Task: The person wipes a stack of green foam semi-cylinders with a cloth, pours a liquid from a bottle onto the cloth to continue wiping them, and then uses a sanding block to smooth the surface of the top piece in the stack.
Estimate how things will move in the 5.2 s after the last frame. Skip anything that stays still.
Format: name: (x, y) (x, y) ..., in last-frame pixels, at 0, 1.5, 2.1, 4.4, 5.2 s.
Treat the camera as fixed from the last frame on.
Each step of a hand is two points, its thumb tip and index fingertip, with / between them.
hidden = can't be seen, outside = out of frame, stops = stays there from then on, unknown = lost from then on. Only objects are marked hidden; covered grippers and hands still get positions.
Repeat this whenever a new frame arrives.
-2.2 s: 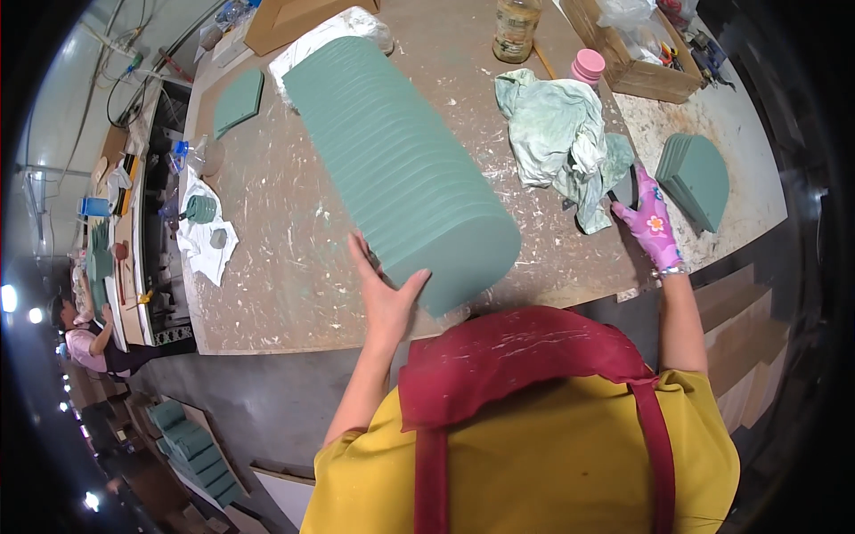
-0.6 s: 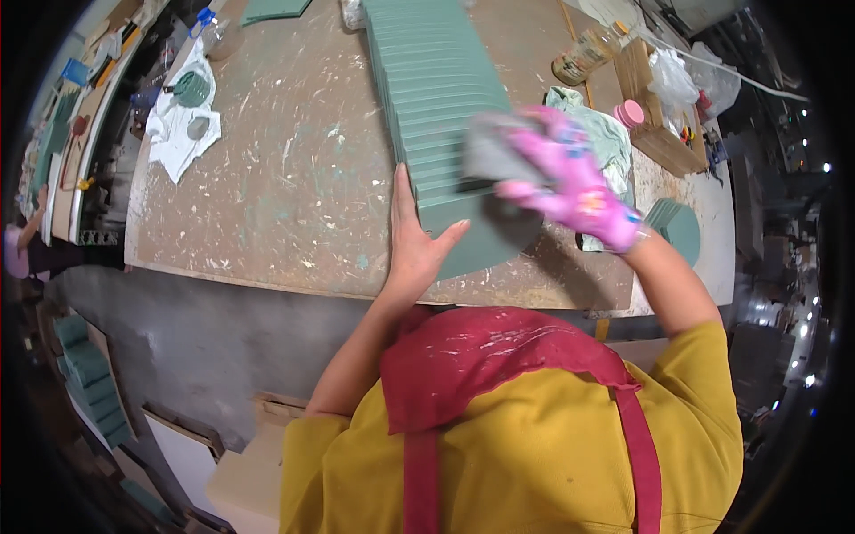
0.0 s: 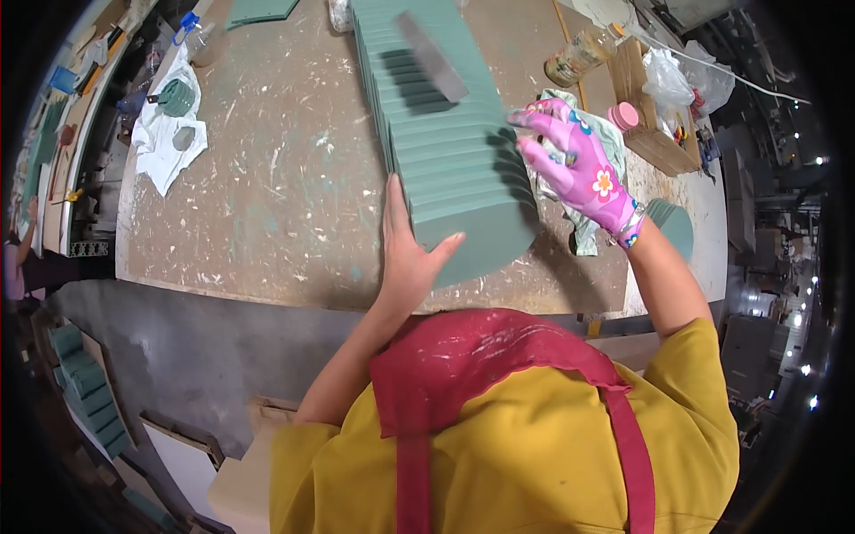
gray sanding block: (432, 57) (545, 150) (481, 161) (479, 41) (315, 67)
left hand: (449, 231)/(390, 176) (453, 238)/(390, 177) (451, 242)/(393, 176) (409, 123)/(365, 101) (398, 113)/(378, 91)
right hand: (527, 151)/(514, 119) (551, 192)/(542, 135) (486, 201)/(463, 148) (478, 81)/(457, 54) (337, 88)/(311, 60)

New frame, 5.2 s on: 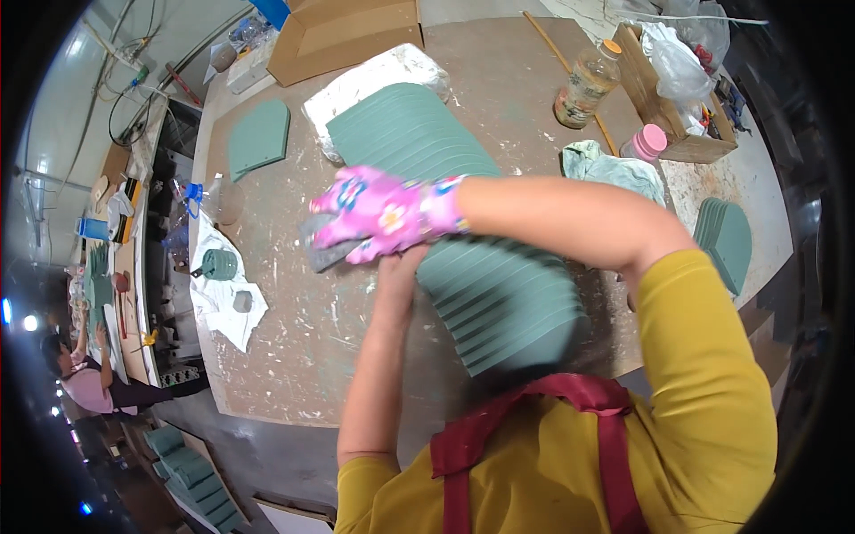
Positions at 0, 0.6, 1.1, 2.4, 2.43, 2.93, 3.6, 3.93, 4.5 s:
gray sanding block: (329, 243) (319, 233) (319, 197) (319, 149) (311, 159) (282, 184) (462, 65) (401, 131) (327, 152)
left hand: (425, 244)/(399, 216) (417, 236)/(382, 214) (412, 209)/(375, 188) (376, 167)/(361, 144) (376, 168)/(363, 146) (364, 175)/(360, 168) (369, 166)/(355, 148) (346, 165)/(365, 150) (352, 165)/(376, 154)
right hand: (358, 257)/(321, 235) (348, 249)/(311, 216) (339, 215)/(314, 192) (338, 165)/(323, 143) (322, 179)/(309, 159) (293, 204)/(275, 179) (454, 92)/(450, 61) (417, 160)/(392, 126) (359, 163)/(335, 143)

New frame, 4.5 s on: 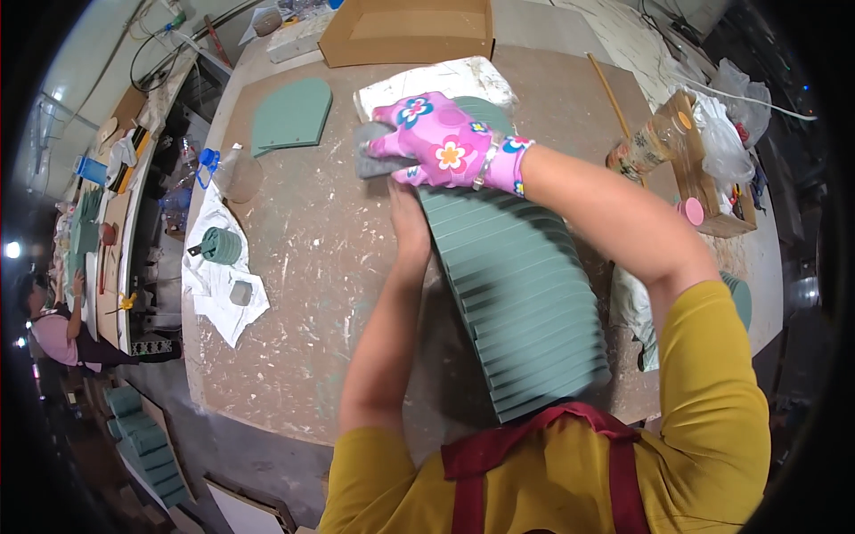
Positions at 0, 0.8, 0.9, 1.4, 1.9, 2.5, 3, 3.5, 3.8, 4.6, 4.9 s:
gray sanding block: (383, 151) (400, 121) (422, 120) (371, 138) (361, 169) (446, 120) (536, 223) (657, 286) (662, 356) (678, 382) (678, 382)
left hand: (397, 169)/(421, 163) (407, 175)/(410, 165) (407, 176)/(408, 166) (407, 174)/(409, 161) (405, 170)/(411, 159) (400, 176)/(403, 163) (495, 423)/(437, 346) (521, 398)/(471, 344) (523, 395)/(472, 345) (513, 392)/(481, 353) (508, 393)/(473, 355)
right hand: (417, 172)/(394, 143) (441, 138)/(403, 118) (458, 135)/(423, 117) (400, 158)/(372, 134) (387, 191)/(359, 165) (476, 150)/(453, 98) (548, 246)/(531, 201) (650, 296)/(656, 225) (645, 368)/(674, 337) (600, 347)/(624, 291) (657, 259)/(665, 247)

